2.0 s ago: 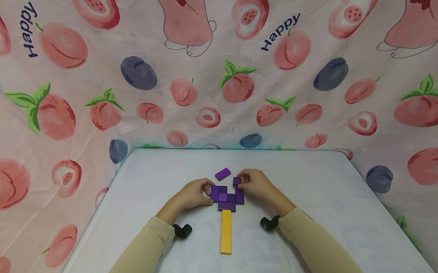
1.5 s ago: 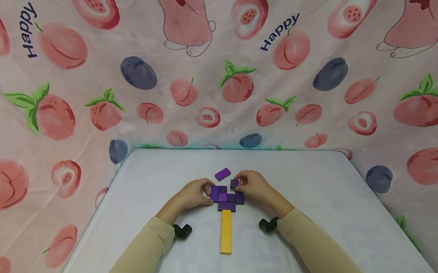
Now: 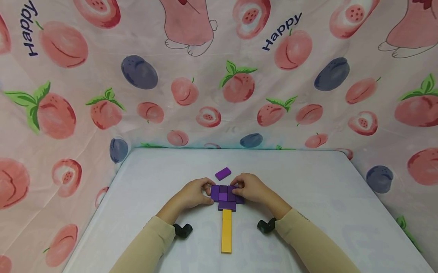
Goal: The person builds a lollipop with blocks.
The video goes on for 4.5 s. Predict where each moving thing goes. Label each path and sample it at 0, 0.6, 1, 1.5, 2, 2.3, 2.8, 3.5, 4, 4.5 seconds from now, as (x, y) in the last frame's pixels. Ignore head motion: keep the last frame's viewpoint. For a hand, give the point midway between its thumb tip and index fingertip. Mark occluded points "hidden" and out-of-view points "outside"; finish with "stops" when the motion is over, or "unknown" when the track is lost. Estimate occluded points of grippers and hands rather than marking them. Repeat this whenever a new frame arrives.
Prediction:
right hand: (232, 188) (234, 187) (239, 191) (241, 196) (241, 196) (240, 196) (240, 194) (239, 179) (236, 173) (233, 171)

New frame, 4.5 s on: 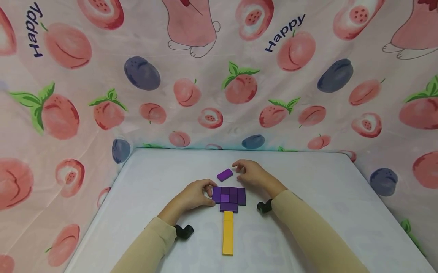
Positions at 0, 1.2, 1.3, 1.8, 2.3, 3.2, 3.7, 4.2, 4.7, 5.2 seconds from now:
bright purple rectangular block: (224, 175) (225, 175) (225, 175) (226, 175) (228, 177) (230, 182) stops
right hand: (235, 172) (230, 174) (230, 174) (231, 175) (233, 178) (235, 181) stops

